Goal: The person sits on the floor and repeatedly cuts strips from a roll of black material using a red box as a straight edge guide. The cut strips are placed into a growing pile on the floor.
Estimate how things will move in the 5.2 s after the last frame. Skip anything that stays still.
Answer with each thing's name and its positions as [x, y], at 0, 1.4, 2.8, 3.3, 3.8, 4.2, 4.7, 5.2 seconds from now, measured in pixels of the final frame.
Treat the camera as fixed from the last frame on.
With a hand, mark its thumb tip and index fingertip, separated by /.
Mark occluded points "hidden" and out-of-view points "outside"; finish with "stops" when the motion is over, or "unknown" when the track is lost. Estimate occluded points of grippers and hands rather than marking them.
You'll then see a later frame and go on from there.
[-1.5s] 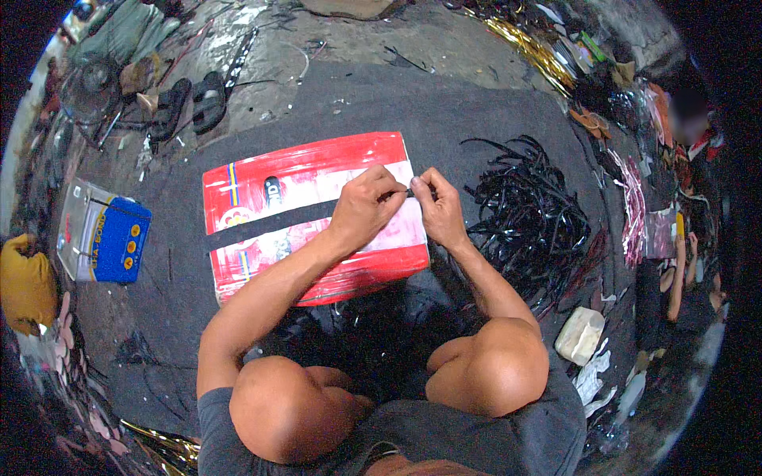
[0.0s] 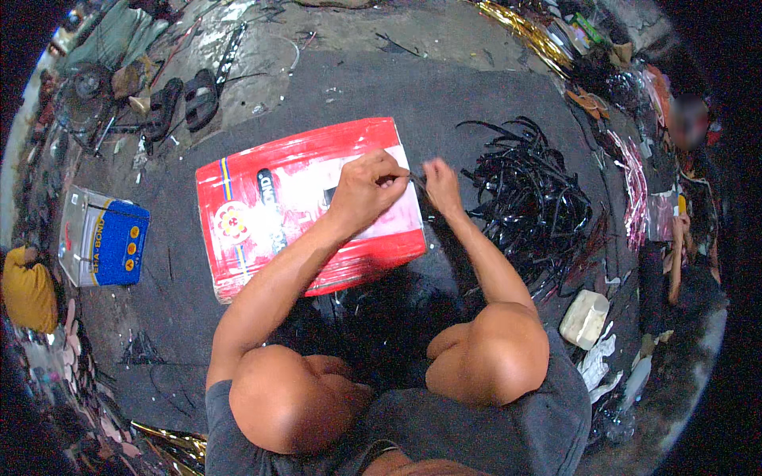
glossy black strip: hidden hidden [228, 250] [278, 236] hidden hidden hidden hidden
black strip: hidden hidden [411, 246] [519, 142] [457, 210] [430, 221] [394, 236] [337, 211]
left hand: [401, 178]/[400, 176] [363, 268]/[380, 254] [108, 210]/[111, 210] [361, 331]/[366, 327] [413, 293]/[415, 263] [402, 320]/[406, 263] [359, 250]/[359, 232] [254, 251]/[251, 256]
right hand: [423, 162]/[427, 168] [388, 332]/[333, 275] [453, 232]/[454, 234] [538, 147]/[541, 144] [484, 206]/[483, 175] [501, 195]/[488, 155] [413, 209]/[402, 185] [409, 191]/[403, 174]

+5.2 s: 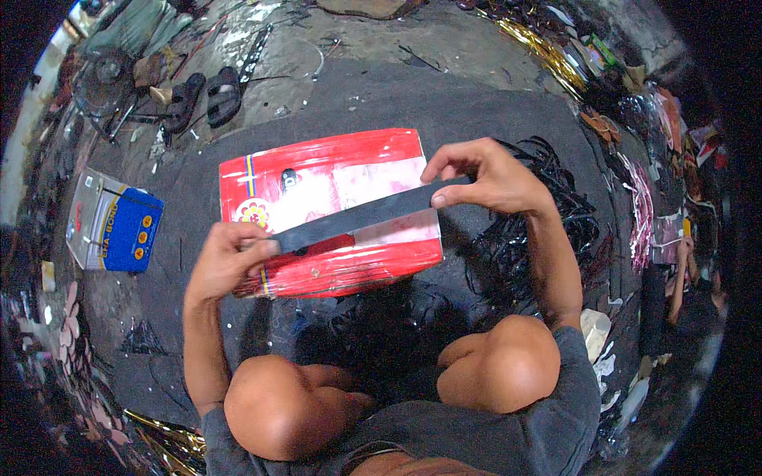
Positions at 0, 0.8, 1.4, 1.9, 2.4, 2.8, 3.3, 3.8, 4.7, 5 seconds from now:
black strip: [363, 215] [308, 206] [307, 203] [306, 202] [308, 199] [317, 203] [317, 203] [340, 202] [434, 200] [437, 201]
left hand: [276, 248]/[272, 253] [399, 190]/[397, 165] [398, 191]/[397, 183] [398, 187]/[394, 182] [394, 177]/[390, 176] [416, 184]/[413, 181] [416, 184]/[415, 182] [416, 188]/[415, 185] [422, 190]/[422, 187] [413, 201]/[426, 192]
right hand: [435, 201]/[429, 185] [409, 180]/[412, 171] [415, 193]/[414, 181] [414, 190]/[412, 176] [409, 175]/[418, 173] [426, 178]/[429, 188] [419, 148]/[428, 154] [459, 197]/[467, 196] [448, 192]/[453, 197] [456, 193]/[462, 197]

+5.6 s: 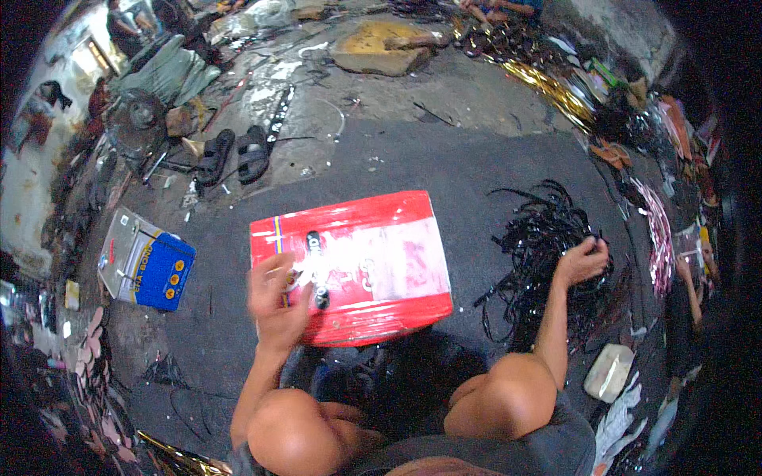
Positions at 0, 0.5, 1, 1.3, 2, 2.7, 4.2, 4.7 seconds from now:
red glue tin: [351, 268] [352, 258] [369, 232] [369, 232] [369, 232] [369, 232] [369, 235] [351, 252]
black strip: hidden hidden hidden hidden [479, 311] [413, 288] [373, 234] [359, 257]
left hand: [311, 281]/[297, 255] [284, 305]/[272, 285] [303, 322]/[283, 314] [399, 373]/[396, 345] [361, 451]/[396, 417] [371, 333]/[384, 293] [351, 211]/[328, 169] [289, 267]/[251, 232]
right hand: [593, 237]/[600, 242] [436, 269]/[444, 238] [465, 286]/[458, 300] [414, 363]/[417, 356] [528, 274]/[528, 280] [439, 301]/[430, 273] [455, 220]/[452, 204] [428, 225]/[432, 207]

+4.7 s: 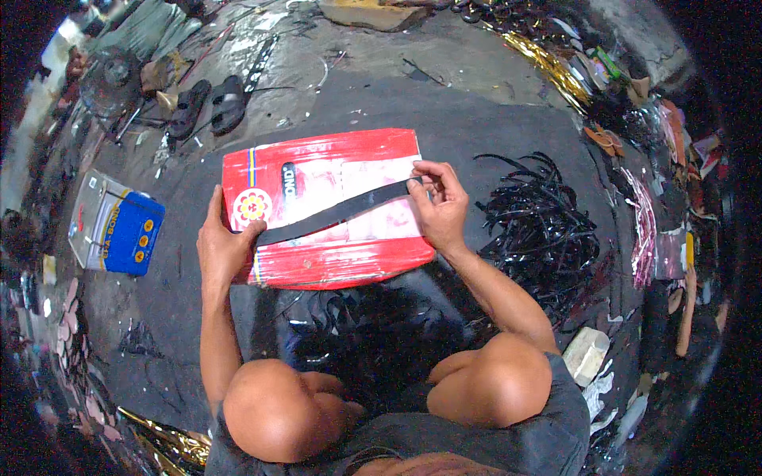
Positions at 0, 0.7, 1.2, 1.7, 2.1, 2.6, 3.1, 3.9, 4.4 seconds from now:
black strip: [336, 214] [309, 227] [310, 217] [310, 216] [310, 217] [305, 215] [319, 223] [346, 212] [342, 213]
left hand: [260, 223]/[221, 186] [402, 212]/[399, 194] [404, 207]/[401, 198] [402, 212]/[400, 201] [400, 205]/[397, 201] [403, 201]/[398, 199] [420, 200]/[418, 199] [418, 205]/[419, 202] [410, 203]/[411, 200]
right hand: [413, 184]/[418, 165] [405, 197]/[407, 186] [415, 208]/[417, 198] [415, 218]/[416, 201] [413, 205]/[416, 197] [412, 194]/[426, 192] [435, 189]/[432, 202] [464, 215]/[468, 217] [430, 168]/[431, 171]

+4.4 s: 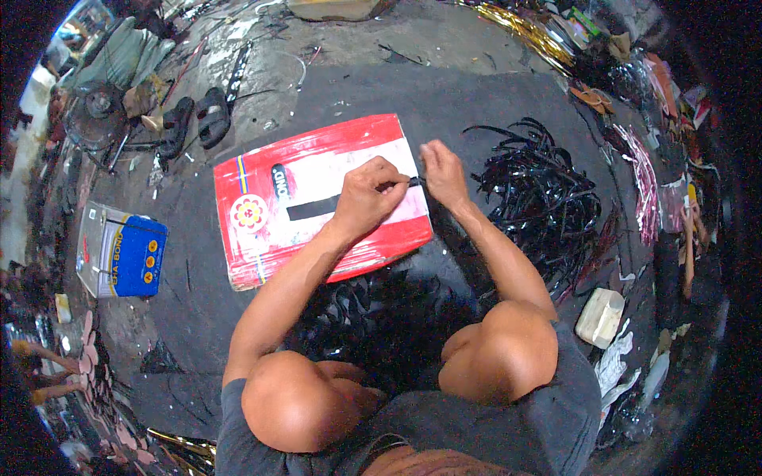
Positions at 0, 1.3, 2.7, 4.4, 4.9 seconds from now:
black strip: [338, 203] [427, 192] hidden hidden hidden
black strip: hidden hidden [379, 207] [316, 207] [305, 206]
left hand: [403, 184]/[404, 181] [408, 196]/[419, 185] [386, 220]/[387, 222] [262, 191]/[251, 167] [395, 187]/[391, 177]
right hand: [420, 147]/[422, 151] [432, 184]/[437, 192] [393, 205]/[391, 202] [396, 184]/[401, 170] [406, 182]/[408, 174]

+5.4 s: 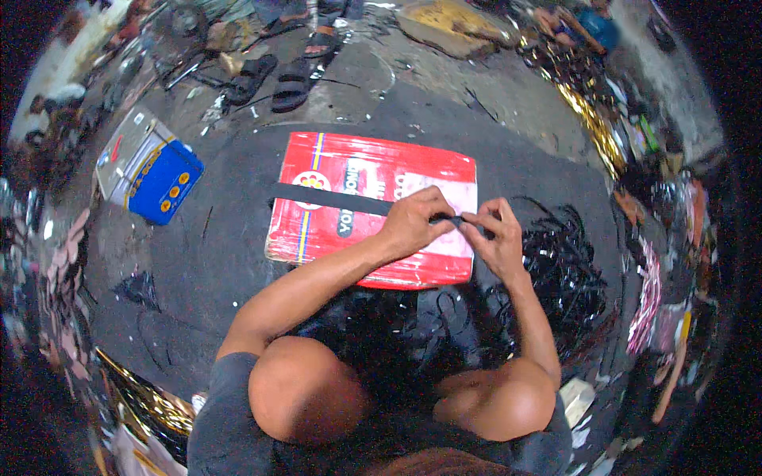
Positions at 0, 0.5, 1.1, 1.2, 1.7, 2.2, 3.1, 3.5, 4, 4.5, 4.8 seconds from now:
black strip: [360, 203] [362, 203] [370, 202] [374, 205] [375, 211] [394, 209] [466, 240] [494, 262] hidden hidden hidden
black strip: hidden hidden hidden hidden hidden hidden hidden hidden [441, 301] [457, 246] [415, 240]
left hand: [452, 224]/[450, 216] [448, 217]/[446, 214] [466, 220]/[464, 217] [467, 220]/[465, 217] [464, 220]/[465, 218] [459, 221]/[459, 220] [457, 231]/[469, 223] [440, 297]/[450, 291] [417, 349]/[416, 348] [410, 262]/[410, 249] [396, 250]/[395, 241]
right hand: [466, 229]/[469, 214] [465, 218]/[474, 209] [480, 212]/[473, 225] [488, 207]/[477, 221] [484, 222]/[486, 225] [483, 189]/[477, 193] [476, 233]/[478, 237] [506, 242]/[507, 244] [477, 283]/[474, 265] [503, 237]/[508, 216] [469, 251]/[486, 203]

